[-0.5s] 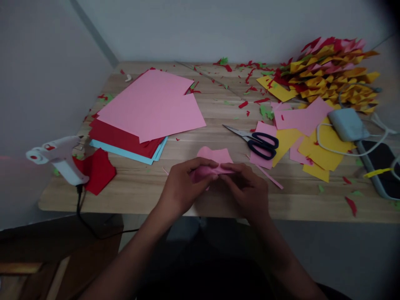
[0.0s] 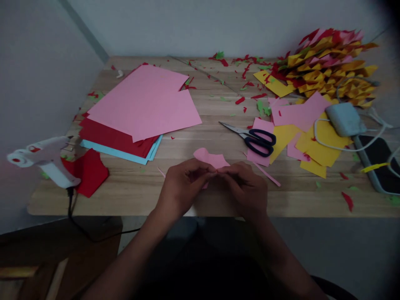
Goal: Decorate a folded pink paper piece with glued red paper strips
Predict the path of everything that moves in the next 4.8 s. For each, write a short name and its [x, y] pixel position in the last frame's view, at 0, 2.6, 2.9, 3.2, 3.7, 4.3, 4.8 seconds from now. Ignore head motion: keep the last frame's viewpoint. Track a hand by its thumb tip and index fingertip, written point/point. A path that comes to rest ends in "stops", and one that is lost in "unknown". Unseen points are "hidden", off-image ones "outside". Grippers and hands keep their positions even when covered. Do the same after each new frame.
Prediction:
folded pink paper piece: [211, 163] [191, 171] [191, 171] [204, 162] [204, 160] [211, 155] [205, 163]
white hot glue gun: [48, 158] [73, 165] [209, 182] [270, 178] [253, 166] [266, 165] [275, 164]
left hand: [214, 173]/[215, 174] [116, 198]/[58, 198] [183, 202]/[177, 196] [199, 185]/[199, 175] [197, 156]/[192, 141] [204, 173]/[208, 179] [193, 175]/[199, 170]
right hand: [222, 173]/[217, 174] [152, 231]/[158, 191] [201, 190]/[194, 185] [259, 188]/[246, 186] [245, 180]/[237, 179] [257, 172]/[244, 172] [259, 173]/[247, 172]

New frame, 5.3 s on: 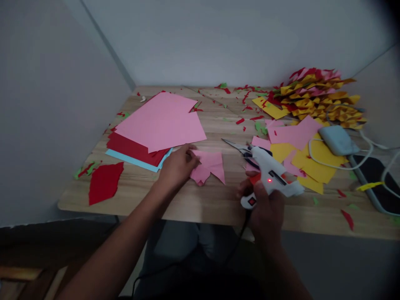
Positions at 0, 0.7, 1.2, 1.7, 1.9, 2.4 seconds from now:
folded pink paper piece: [207, 167] [209, 168] [207, 167] [218, 163] [217, 163] [221, 166]
white hot glue gun: [270, 176] [95, 167] [92, 165] [84, 169] stops
right hand: [255, 179]/[246, 176] [107, 196]/[111, 167] [207, 177]/[201, 175] [201, 187]/[195, 181] [222, 172]/[215, 167] [251, 129]/[258, 124]

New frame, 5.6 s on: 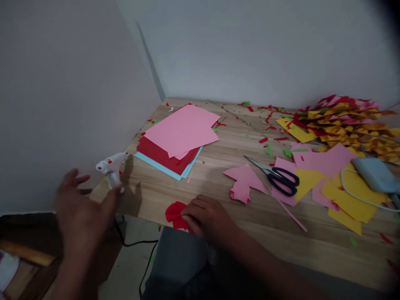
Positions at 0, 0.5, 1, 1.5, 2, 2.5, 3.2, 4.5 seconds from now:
large red paper scrap: [177, 216] [233, 166] [232, 142] [231, 152] [238, 149] [238, 147] [236, 144] [232, 147]
dark-handled scissors: [275, 176] [272, 172] [272, 171] [269, 169] [274, 170] [283, 145] [259, 153] [257, 154]
right hand: [185, 216]/[183, 219] [275, 176]/[273, 166] [279, 177]/[272, 165] [261, 157]/[258, 152] [283, 182]/[276, 167] [281, 152]/[278, 146] [251, 156]/[261, 144] [253, 160]/[254, 148]

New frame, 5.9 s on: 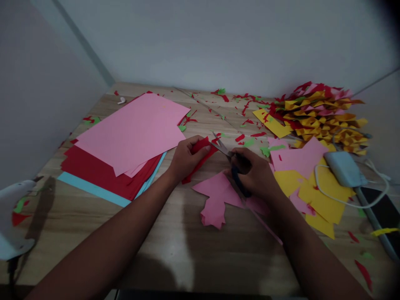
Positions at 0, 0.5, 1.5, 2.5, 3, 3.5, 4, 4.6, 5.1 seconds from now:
large red paper scrap: [201, 153] [199, 147] [200, 152] [198, 159] [204, 159] [195, 145] [193, 151] [192, 149] [190, 147]
dark-handled scissors: [233, 161] [233, 164] [231, 165] [231, 161] [230, 162] [227, 163] [226, 166] [222, 171] [221, 170]
left hand: [211, 147]/[208, 150] [206, 149]/[203, 151] [209, 147]/[204, 134] [201, 138]/[200, 135] [203, 136]/[198, 132] [187, 124]/[194, 133] [190, 126]/[189, 139] [185, 127]/[185, 145] [184, 127]/[190, 139]
right hand: [227, 171]/[231, 154] [229, 172]/[227, 159] [224, 172]/[226, 155] [225, 171]/[231, 153] [224, 173]/[228, 154] [222, 174]/[225, 156] [220, 178]/[222, 159] [220, 178]/[217, 164] [224, 179]/[217, 167]

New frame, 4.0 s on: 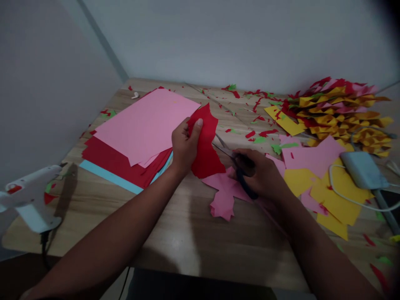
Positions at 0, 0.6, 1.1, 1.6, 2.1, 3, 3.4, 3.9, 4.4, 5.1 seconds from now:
large red paper scrap: [205, 143] [204, 142] [202, 140] [205, 138] [205, 139] [218, 129] [216, 129] [222, 140] [220, 146] [219, 151]
dark-handled scissors: [236, 161] [232, 165] [231, 164] [226, 166] [230, 165] [236, 162] [235, 162] [234, 162] [234, 165] [238, 159]
left hand: [203, 119]/[202, 132] [199, 120]/[197, 138] [198, 120]/[202, 133] [203, 120]/[208, 130] [198, 120]/[201, 138] [216, 131]/[213, 140] [218, 132]/[211, 143] [223, 145]/[218, 151] [218, 150]/[217, 152] [217, 153]/[216, 157]
right hand: [230, 173]/[233, 154] [230, 172]/[227, 158] [234, 173]/[227, 162] [223, 176]/[224, 158] [225, 172]/[227, 159] [227, 171]/[231, 155] [227, 168]/[230, 158] [225, 169]/[232, 158] stops

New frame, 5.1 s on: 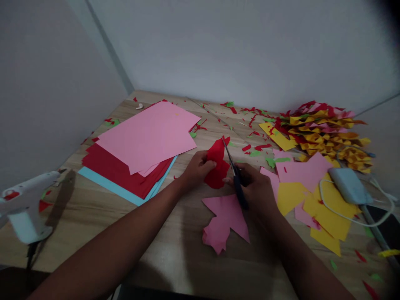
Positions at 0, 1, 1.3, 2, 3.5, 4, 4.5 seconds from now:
white hot glue gun: [25, 203] [25, 203] [25, 203] [25, 203] [25, 203] [25, 203] outside
dark-handled scissors: [235, 172] [237, 174] [255, 157] [276, 182] stops
left hand: [216, 166]/[215, 169] [212, 142]/[215, 145] [228, 152]/[222, 144] [245, 220]/[239, 174] [206, 224]/[215, 219] [12, 241]/outside [35, 269]/outside
right hand: [225, 178]/[230, 168] [232, 182]/[234, 169] [259, 167]/[260, 155] [237, 202]/[227, 198] [235, 174]/[231, 171] [247, 173]/[242, 173] [176, 268]/[176, 250]

